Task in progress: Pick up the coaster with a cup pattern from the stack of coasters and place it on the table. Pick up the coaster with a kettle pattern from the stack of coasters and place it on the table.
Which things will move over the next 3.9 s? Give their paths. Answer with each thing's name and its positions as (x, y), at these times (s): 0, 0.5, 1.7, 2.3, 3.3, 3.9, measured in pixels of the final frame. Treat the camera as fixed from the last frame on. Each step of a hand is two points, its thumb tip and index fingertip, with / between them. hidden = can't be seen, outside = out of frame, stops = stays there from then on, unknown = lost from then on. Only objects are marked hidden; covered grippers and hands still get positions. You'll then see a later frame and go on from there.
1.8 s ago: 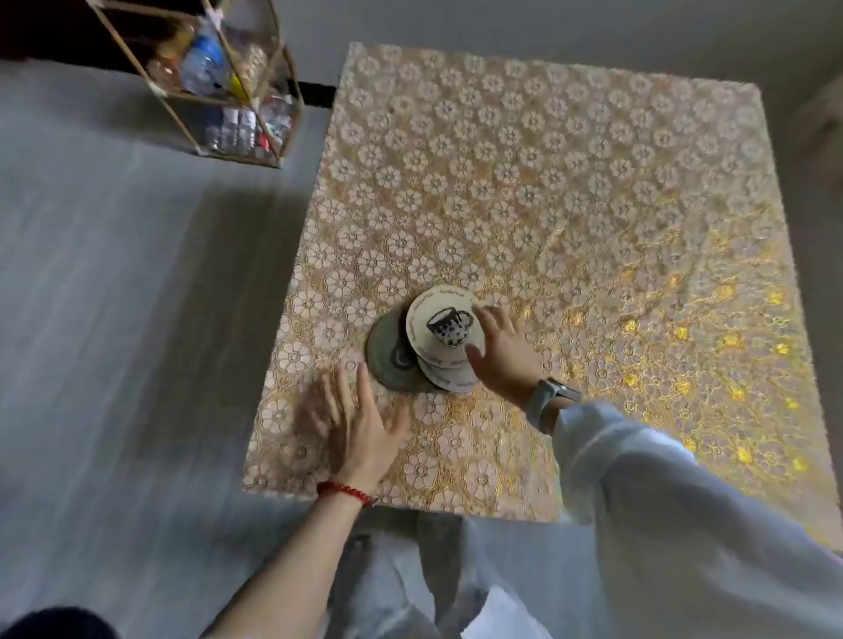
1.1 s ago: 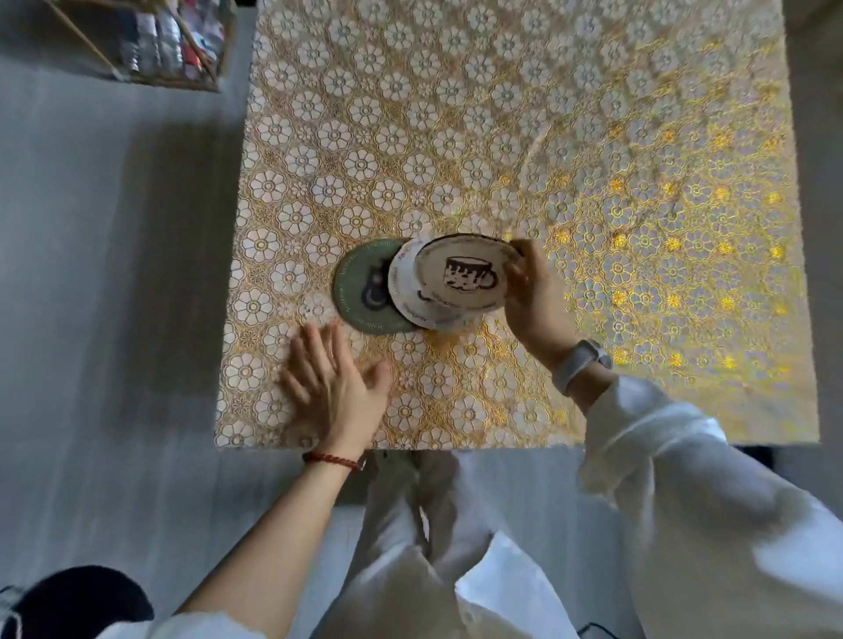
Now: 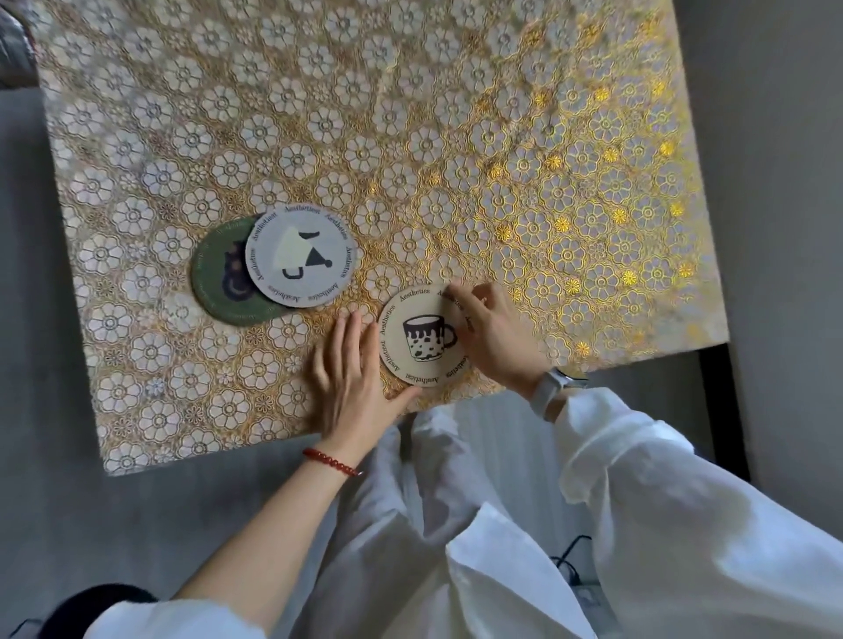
light grey coaster with kettle pattern: (302, 254) (302, 254) (302, 254) (302, 254) (293, 227) (117, 129)
left hand: (423, 387)/(370, 319) (422, 394)/(370, 322) (370, 369)/(342, 322) outside (80, 99)/(120, 81) (85, 65)/(144, 51)
right hand: (464, 318)/(449, 283) (469, 332)/(461, 291) (431, 369)/(428, 343) outside/(15, 422) (265, 213)/(279, 228) (66, 135)/(105, 137)

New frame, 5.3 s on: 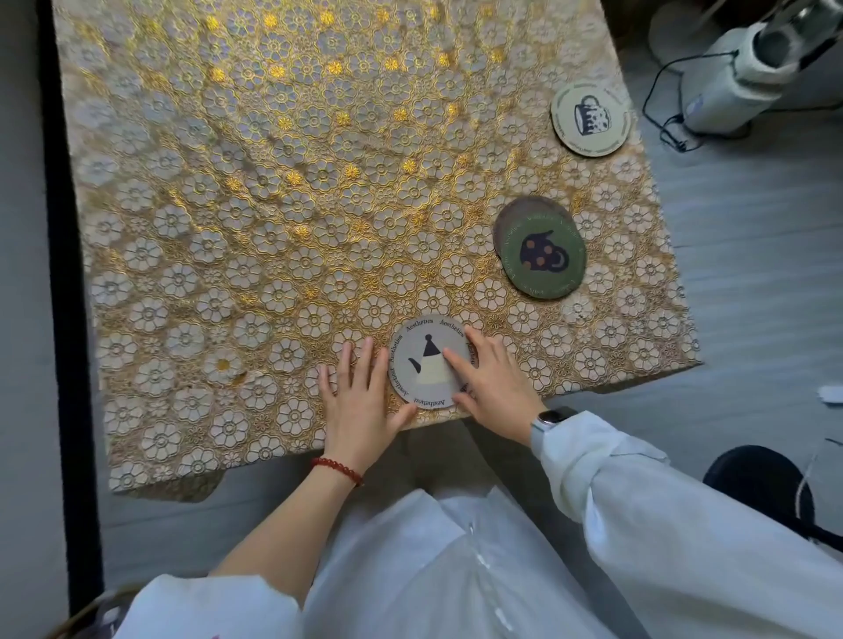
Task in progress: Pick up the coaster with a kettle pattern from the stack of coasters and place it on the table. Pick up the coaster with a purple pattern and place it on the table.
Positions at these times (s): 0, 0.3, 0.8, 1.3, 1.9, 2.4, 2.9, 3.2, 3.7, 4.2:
green coaster with purple teapot pattern: (544, 256) (544, 256) (544, 256) (538, 255) (537, 253) (116, 395) outside outside (12, 101) (147, 140)
left hand: (415, 402)/(381, 347) (416, 401)/(380, 348) (418, 402)/(382, 348) (439, 299)/(415, 261) (438, 272)/(418, 228) (63, 436)/(17, 383) outside outside outside (97, 95)/(145, 82)
right hand: (455, 392)/(449, 343) (461, 393)/(449, 348) (470, 387)/(452, 351) (527, 280)/(540, 241) (555, 254)/(556, 207) (133, 373)/(104, 363) outside outside (16, 106)/(46, 89) (138, 173)/(197, 159)

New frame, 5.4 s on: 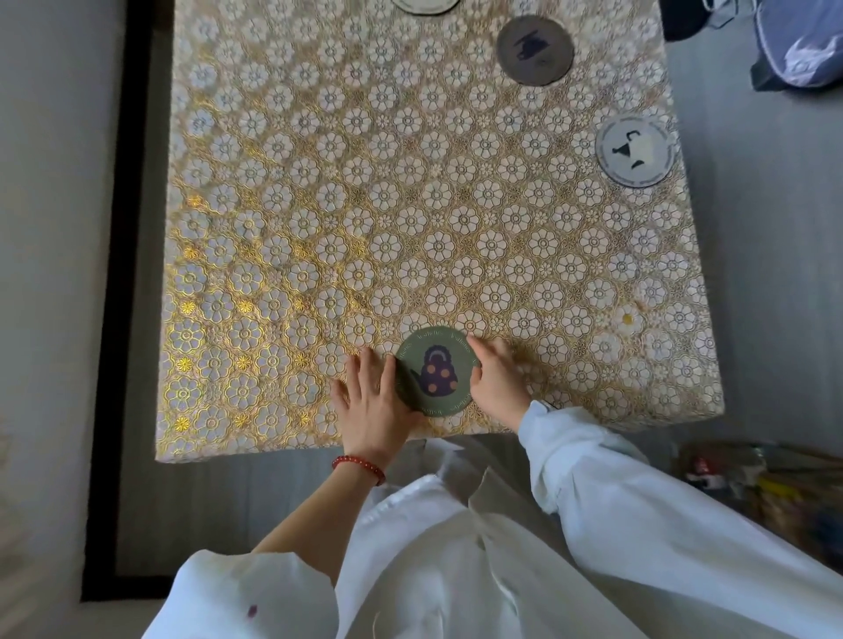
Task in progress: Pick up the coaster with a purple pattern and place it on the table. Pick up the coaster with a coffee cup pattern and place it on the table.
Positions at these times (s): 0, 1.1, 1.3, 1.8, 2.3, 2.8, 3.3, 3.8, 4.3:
brown coaster with coffee cup pattern: (535, 50) (535, 50) (535, 50) (535, 50) (535, 50) (535, 50) (535, 50) (533, 42) (421, 72)
left hand: (422, 411)/(386, 352) (404, 400)/(383, 348) (340, 383)/(318, 347) (29, 475)/(16, 443) outside outside (285, 29)/(320, 22) (349, 74)/(388, 64) (349, 65)/(386, 60)
right hand: (477, 369)/(468, 333) (477, 354)/(471, 326) (430, 338)/(419, 314) (118, 415)/(115, 398) outside (58, 90)/(68, 88) (344, 71)/(343, 69) (494, 44)/(522, 55) (389, 113)/(389, 99)

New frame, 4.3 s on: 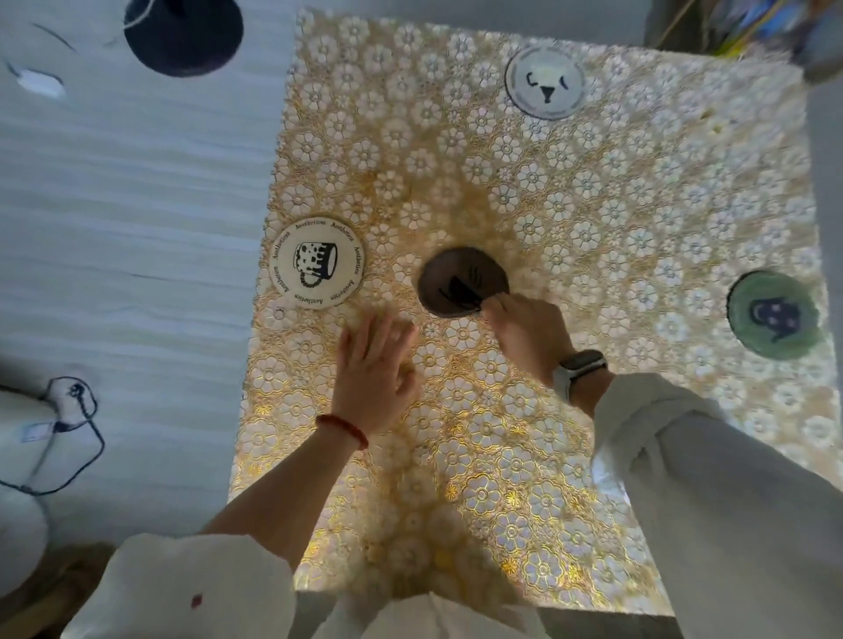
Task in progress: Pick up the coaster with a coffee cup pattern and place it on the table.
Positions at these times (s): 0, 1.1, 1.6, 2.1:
brown coaster with coffee cup pattern: (462, 282) (572, 527) (565, 535) (563, 536)
left hand: (414, 367)/(410, 323) (538, 559)/(523, 480) (545, 574)/(511, 498) (533, 571)/(508, 499)
right hand: (512, 326)/(500, 323) (618, 544)/(607, 501) (613, 546)/(601, 496) (608, 552)/(595, 506)

